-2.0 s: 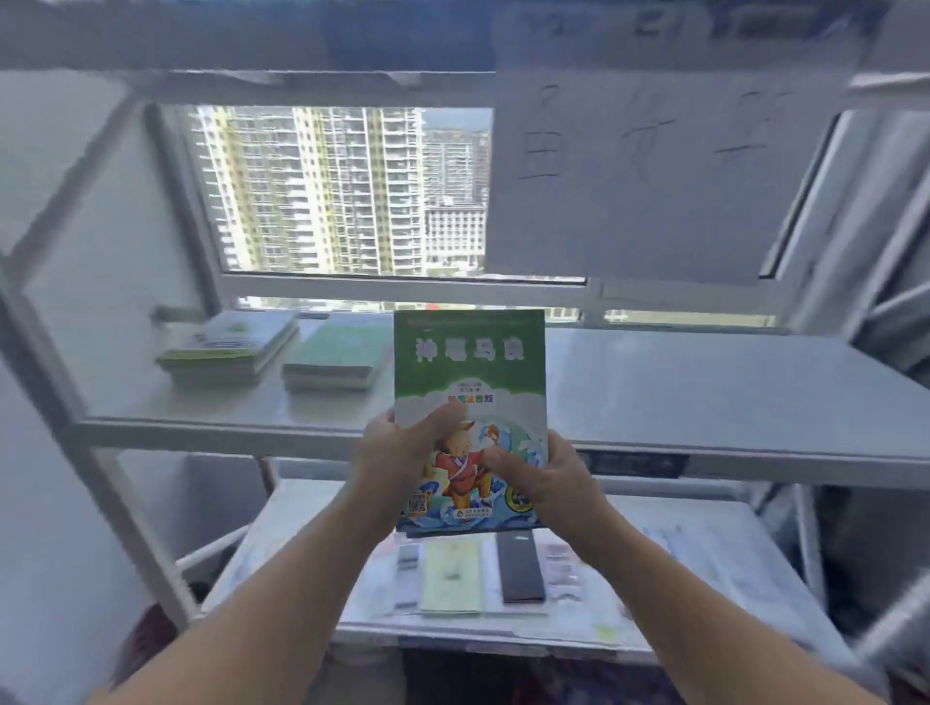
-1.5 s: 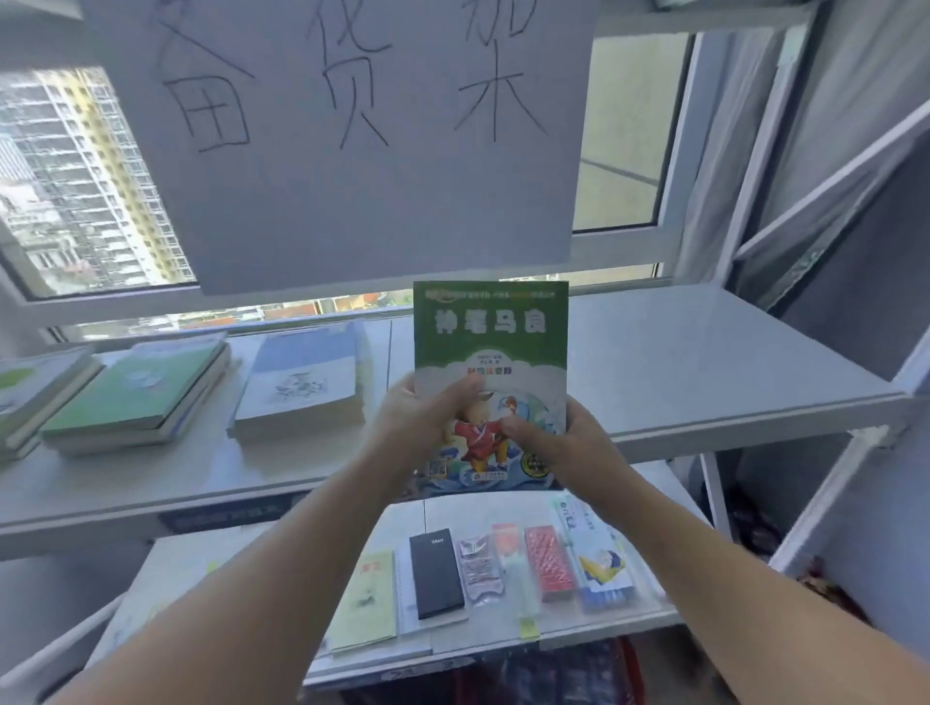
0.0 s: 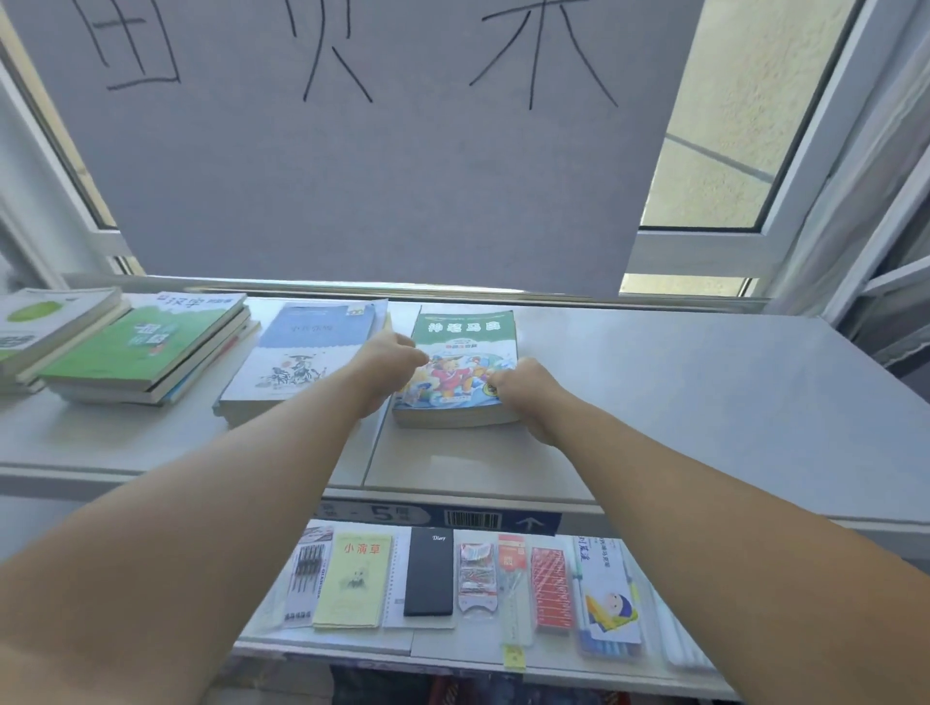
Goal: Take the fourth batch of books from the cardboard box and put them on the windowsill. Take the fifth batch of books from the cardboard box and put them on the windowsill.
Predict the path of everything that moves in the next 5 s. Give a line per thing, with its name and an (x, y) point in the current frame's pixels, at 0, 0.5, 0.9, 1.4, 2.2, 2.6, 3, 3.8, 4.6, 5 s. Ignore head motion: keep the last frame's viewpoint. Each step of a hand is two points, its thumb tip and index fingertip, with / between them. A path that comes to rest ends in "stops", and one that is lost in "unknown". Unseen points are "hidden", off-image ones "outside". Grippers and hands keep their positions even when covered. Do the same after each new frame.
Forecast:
left hand: (419, 363)/(416, 364) (414, 375)/(401, 384) (10, 488)/(23, 493) outside outside outside outside outside outside outside
right hand: (487, 376)/(492, 381) (470, 360)/(502, 337) (96, 430)/(163, 373) outside outside outside outside outside outside outside

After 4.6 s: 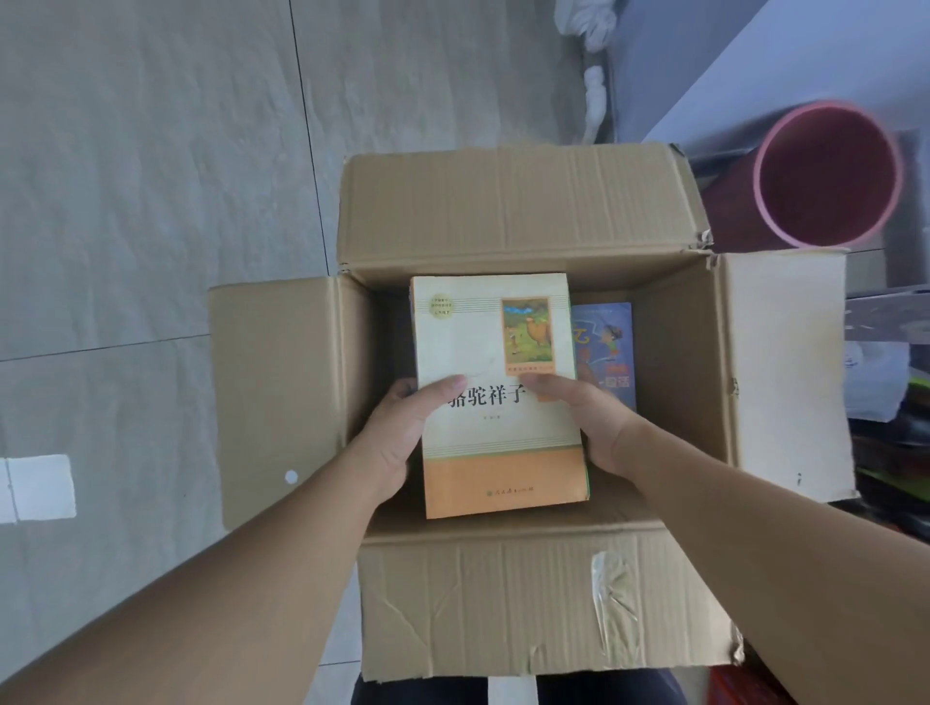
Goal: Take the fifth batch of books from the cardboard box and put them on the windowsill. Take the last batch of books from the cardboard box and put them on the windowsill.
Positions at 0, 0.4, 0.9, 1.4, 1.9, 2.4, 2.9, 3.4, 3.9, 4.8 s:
cream and orange book stack (骆驼祥子): (498, 394) (536, 402) hidden hidden hidden hidden hidden hidden hidden hidden
left hand: (471, 387)/(448, 384) (502, 396)/(499, 380) unknown
right hand: (519, 378)/(537, 356) (581, 379)/(581, 366) unknown

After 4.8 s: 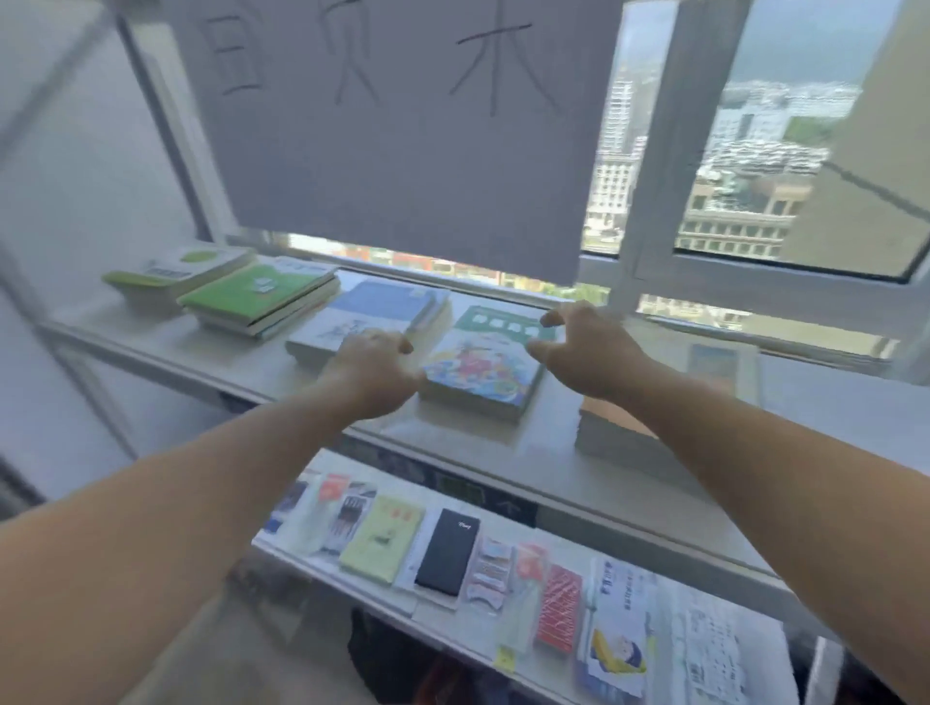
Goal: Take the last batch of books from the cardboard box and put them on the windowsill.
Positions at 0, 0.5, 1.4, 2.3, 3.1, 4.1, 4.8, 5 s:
blue and yellow cartoon composition books (作文): (55, 665) (55, 665) (55, 665) (79, 666) (3, 672) (101, 426) outside (728, 625)
left hand: (422, 371)/(408, 353) outside outside (70, 693)/(67, 695) outside (18, 455)/(29, 449) outside (624, 640)/(638, 627)
right hand: (527, 343)/(543, 323) (88, 449)/(126, 408) outside (60, 685)/(91, 665) (18, 656)/(20, 664) (109, 413)/(127, 415) outside (814, 646)/(791, 612)

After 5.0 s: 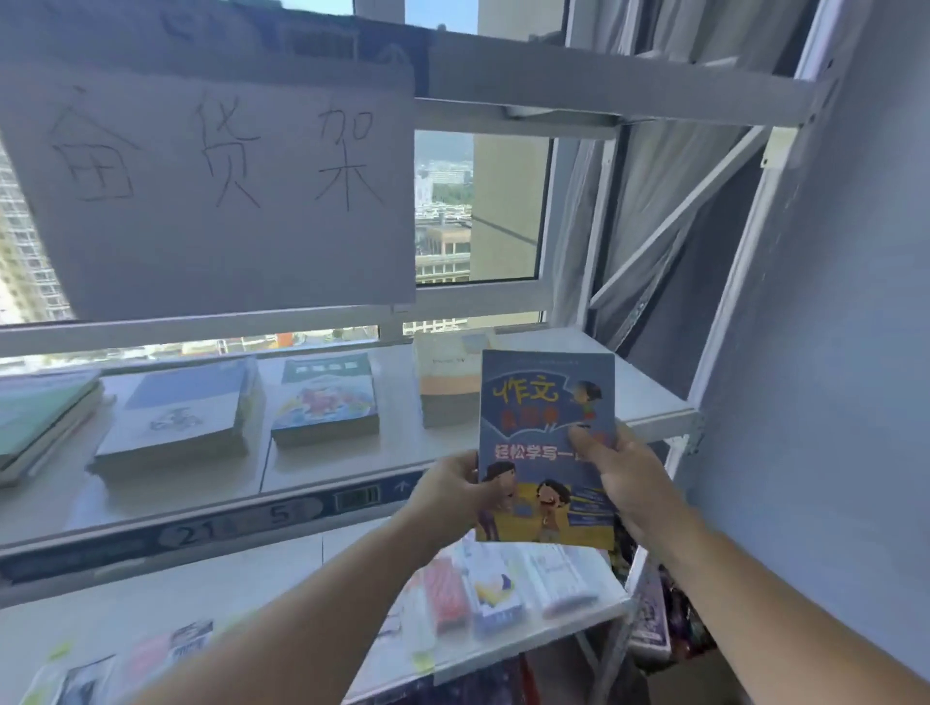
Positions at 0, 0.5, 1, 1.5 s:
blue and yellow cartoon composition books (作文): (546, 448) (604, 332) (572, 363) (560, 373)
left hand: (512, 481)/(514, 473) (568, 348)/(572, 350) (557, 379)/(544, 374) (559, 388)/(534, 385)
right hand: (575, 426)/(563, 420) (621, 324)/(612, 316) (588, 365)/(587, 368) (583, 372)/(590, 373)

